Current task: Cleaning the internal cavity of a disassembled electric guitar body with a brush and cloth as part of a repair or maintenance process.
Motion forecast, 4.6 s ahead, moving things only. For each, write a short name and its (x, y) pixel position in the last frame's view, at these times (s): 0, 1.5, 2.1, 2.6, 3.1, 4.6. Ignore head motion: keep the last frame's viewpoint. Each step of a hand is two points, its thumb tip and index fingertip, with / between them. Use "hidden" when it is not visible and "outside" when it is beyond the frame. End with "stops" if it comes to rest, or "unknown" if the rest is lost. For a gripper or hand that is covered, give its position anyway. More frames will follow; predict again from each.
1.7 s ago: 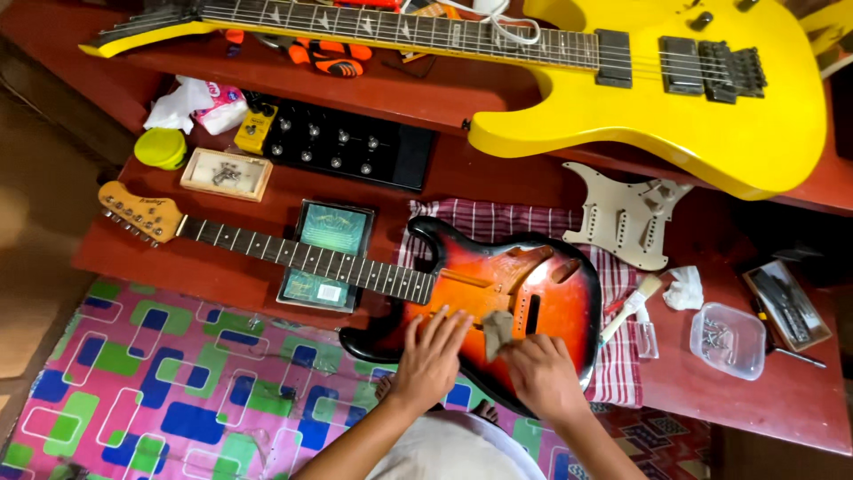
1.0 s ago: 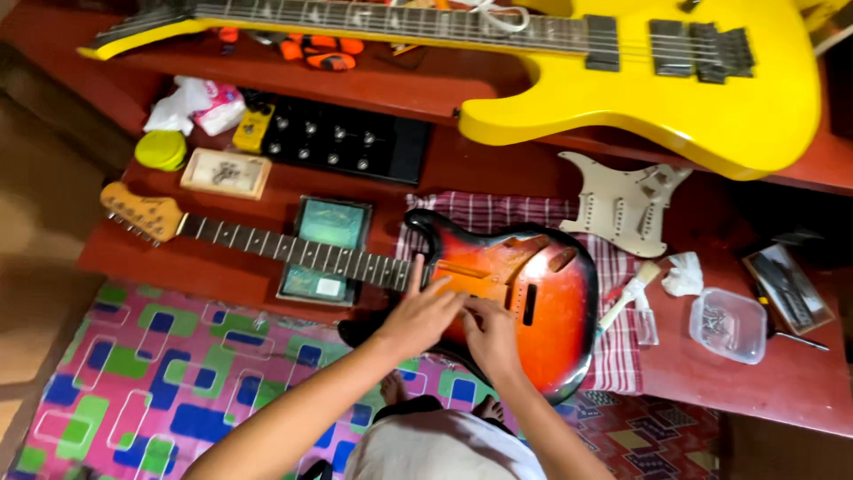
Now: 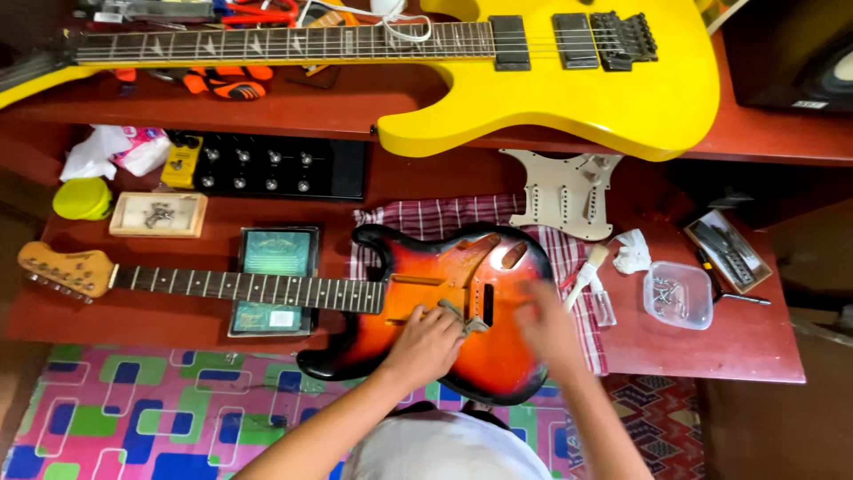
small grey cloth: (461, 317) (424, 297) (505, 296) (570, 294) stops
white-handled paintbrush: (586, 273) (482, 264) (627, 296) (654, 308) (615, 304) (522, 285)
small clear spray bottle: (601, 304) (601, 304) (601, 304) (616, 290) (542, 311) (424, 298)
left hand: (464, 342)/(458, 335) (425, 310)/(417, 308) (572, 296)/(570, 295) (649, 293)/(631, 275) (571, 312)/(557, 299) (419, 317)/(435, 288)
right hand: (523, 310)/(519, 288) (488, 284)/(494, 286) (606, 307)/(632, 306) (638, 324)/(631, 325) (600, 332)/(589, 315) (508, 304)/(499, 299)

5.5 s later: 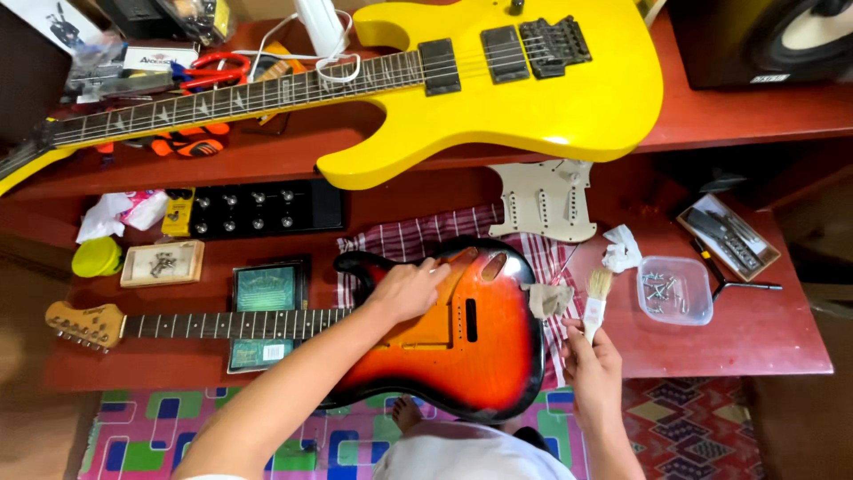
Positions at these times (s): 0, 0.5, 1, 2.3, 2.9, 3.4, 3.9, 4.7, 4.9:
white-handled paintbrush: (594, 309) (605, 309) (503, 264) (419, 234) (399, 240) stops
small clear spray bottle: (435, 271) (470, 260) (443, 275) (474, 311) (461, 335) (453, 330) (455, 322) (486, 290) (493, 282)
left hand: (430, 288)/(442, 269) (472, 274)/(484, 256) (445, 289)/(448, 259) (417, 265)/(430, 232) (453, 314)/(455, 311) (453, 315)/(459, 311) (397, 326)/(398, 294) (340, 340)/(348, 301) (351, 331)/(361, 295)
right hand: (570, 329)/(563, 322) (581, 327)/(571, 321) (487, 281)/(479, 296) (468, 322)/(464, 286) (456, 344)/(449, 294) (444, 346)/(438, 310) (455, 339)/(445, 305) (386, 372)/(372, 339) (422, 338)/(413, 300)

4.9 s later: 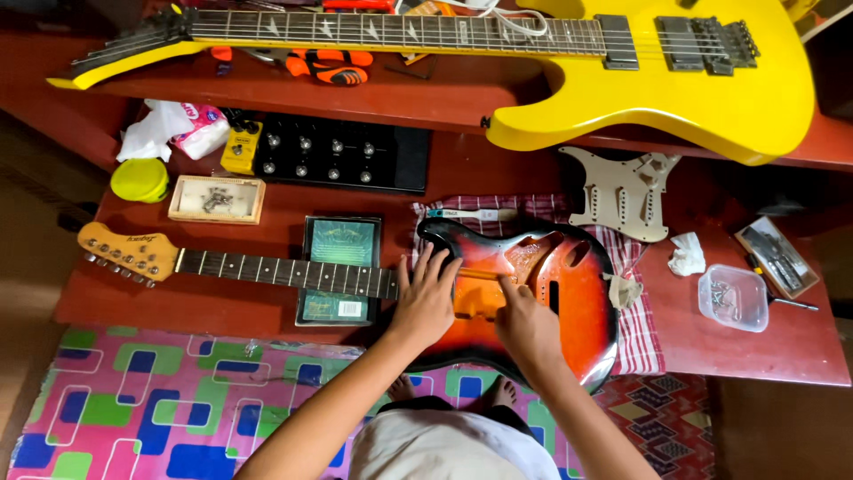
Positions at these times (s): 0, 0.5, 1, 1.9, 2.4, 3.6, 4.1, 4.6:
white-handled paintbrush: (476, 215) (485, 219) (508, 197) (554, 248) (545, 249) (508, 297) (487, 294) (516, 278)
small clear spray bottle: (582, 269) (604, 252) (640, 250) (645, 269) stops
left hand: (444, 298)/(459, 262) (472, 204)/(476, 192) (501, 204)/(504, 188) (508, 277)/(502, 237) (490, 281)/(502, 243) (436, 324)/(410, 300) (443, 319)/(415, 295) (450, 318)/(428, 290)
right hand: (507, 314)/(500, 276) (599, 264)/(608, 247) (630, 258)/(642, 238) (575, 246)/(579, 252) (564, 254)/(561, 257) (531, 278)/(532, 275) (471, 265)/(488, 268) (522, 255)/(529, 255)

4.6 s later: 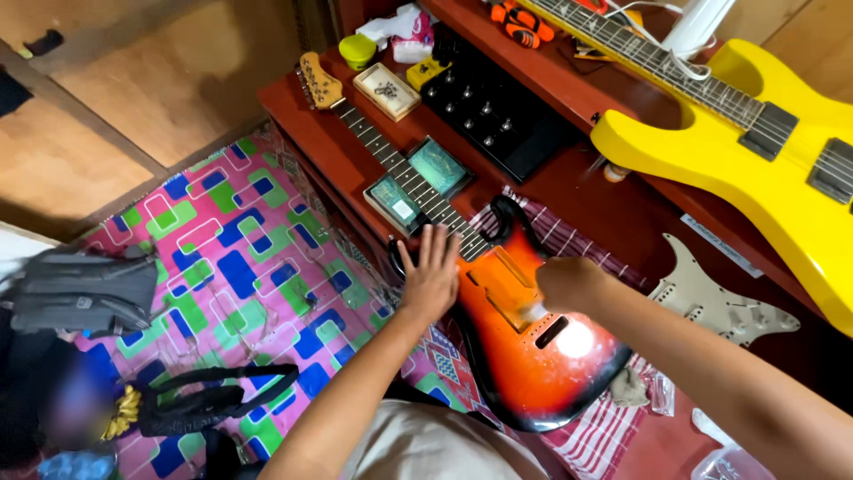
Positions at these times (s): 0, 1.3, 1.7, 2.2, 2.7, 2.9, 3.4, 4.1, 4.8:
white-handled paintbrush: (536, 311) (576, 292) (550, 302) (564, 295) (511, 323) (481, 286) (520, 324) (528, 306) (553, 295)
left hand: (454, 270)/(456, 236) (488, 255)/(534, 246) (486, 256)/(533, 247) (485, 258)/(532, 250) (501, 272)/(539, 256) (505, 271)/(542, 255) (503, 260)/(539, 254) (507, 259)/(539, 254) (491, 292)/(530, 265)
right hand: (555, 294)/(561, 298) (605, 318)/(602, 324) (552, 319)/(553, 323) (578, 307)/(578, 313) (508, 324)/(518, 331) (505, 301)/(504, 308) (541, 314)/(537, 326) (548, 318)/(540, 324) (572, 304)/(565, 306)

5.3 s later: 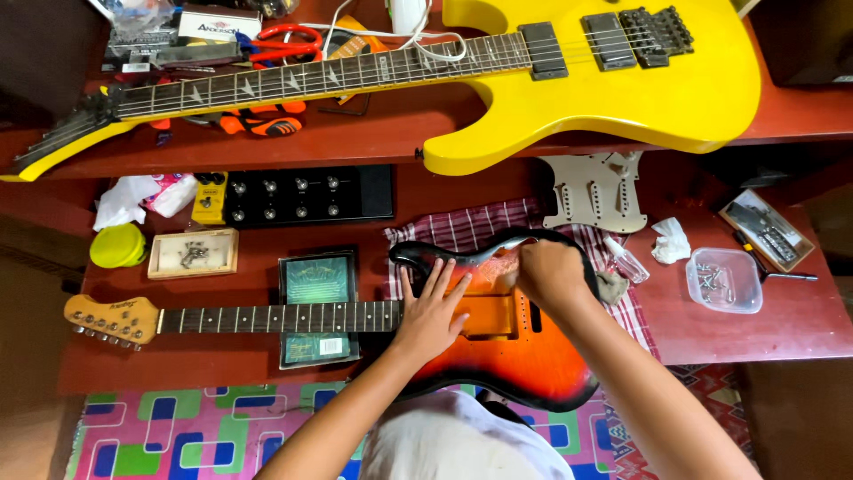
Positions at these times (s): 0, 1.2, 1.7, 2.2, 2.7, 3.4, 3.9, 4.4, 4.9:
white-handled paintbrush: (514, 273) (508, 274) (509, 316) (502, 331) (541, 358) (586, 333) (540, 303) (532, 263) (454, 295)
left hand: (467, 317)/(469, 278) (450, 306)/(465, 279) (436, 305)/(458, 264) (494, 345)/(499, 300) (481, 353)/(484, 311) (496, 342)/(481, 344) (463, 331)/(467, 292) (421, 313)/(423, 273) (425, 315)/(424, 270)
right hand: (533, 266)/(536, 273) (531, 277)/(529, 285) (529, 304)/(530, 309) (514, 326)/(521, 322) (544, 348)/(553, 343) (600, 327)/(616, 335) (560, 304)/(564, 312) (519, 297)/(517, 305) (467, 291)/(475, 292)

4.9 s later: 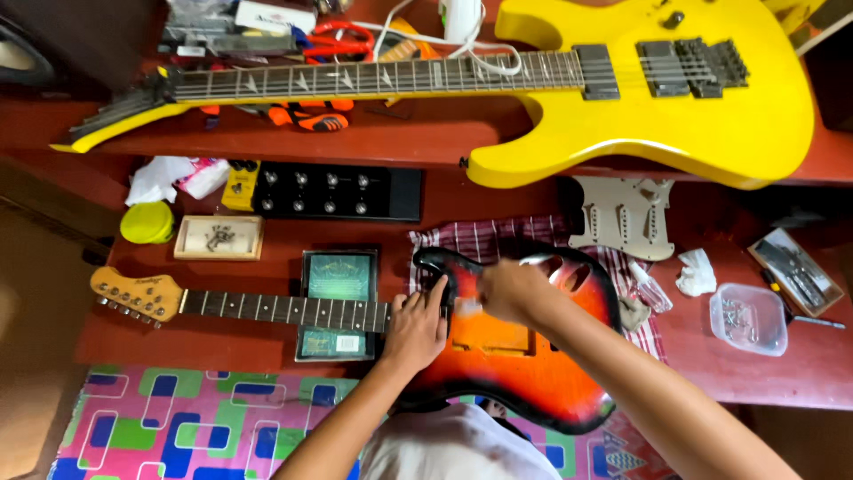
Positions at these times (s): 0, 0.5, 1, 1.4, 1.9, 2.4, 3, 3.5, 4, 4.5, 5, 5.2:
sunburst electric guitar: (504, 328) (504, 328) (504, 328) (504, 328) (504, 328) (504, 328) (504, 328) (504, 328) (504, 328) (509, 324) (524, 323) (530, 323)
white-handled paintbrush: (473, 304) (503, 309) (536, 276) (539, 275) (504, 339) (597, 373) (734, 251) (720, 247) stops
left hand: (440, 321)/(445, 277) (443, 320)/(449, 282) (440, 317)/(447, 282) (445, 311)/(448, 280) (480, 347)/(495, 312) (566, 358)/(592, 340) (677, 274)/(693, 243) (457, 351)/(428, 331) (186, 334)/(195, 330) (212, 286)/(232, 286) unknown
right hand: (487, 302)/(494, 303) (524, 306)/(522, 314) (556, 268)/(555, 275) (559, 253)/(574, 261) (516, 334)/(527, 333) (615, 400)/(603, 393) (759, 252)/(750, 245) (619, 344)/(611, 318) (608, 365)/(610, 365) (613, 367)/(625, 372) (660, 316)/(662, 312) (672, 256)/(677, 247)

